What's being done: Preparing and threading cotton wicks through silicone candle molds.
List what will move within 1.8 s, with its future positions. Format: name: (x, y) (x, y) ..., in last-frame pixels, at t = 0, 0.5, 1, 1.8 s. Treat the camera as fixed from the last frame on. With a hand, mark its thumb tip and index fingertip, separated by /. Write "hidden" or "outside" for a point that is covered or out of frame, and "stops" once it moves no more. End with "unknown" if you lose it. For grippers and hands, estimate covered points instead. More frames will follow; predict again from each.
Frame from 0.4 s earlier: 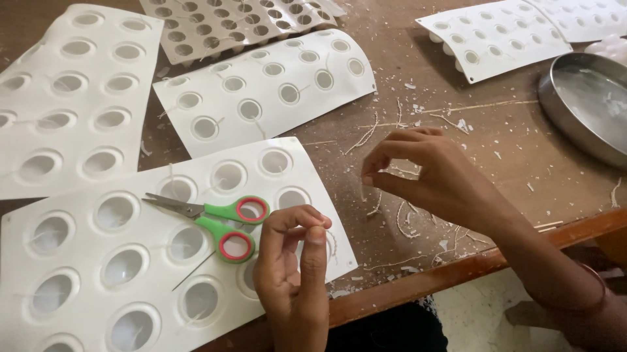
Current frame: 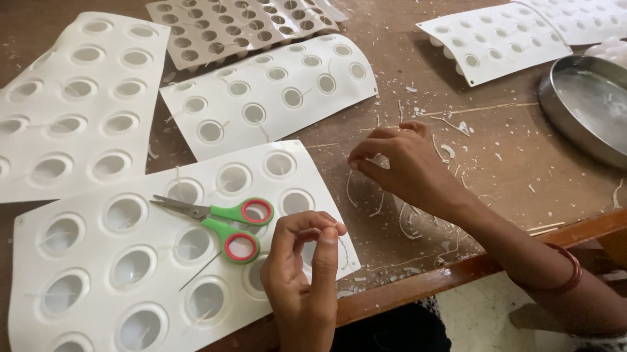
short cotton wick: (345, 251) (381, 251) (397, 243) (344, 143)
left hand: (330, 231)/(331, 226) (373, 245)/(369, 245) (392, 260)/(388, 252) (370, 259)/(371, 252)
right hand: (356, 166)/(353, 162) (391, 250)/(370, 223) (411, 223)/(413, 218) (351, 139)/(353, 130)

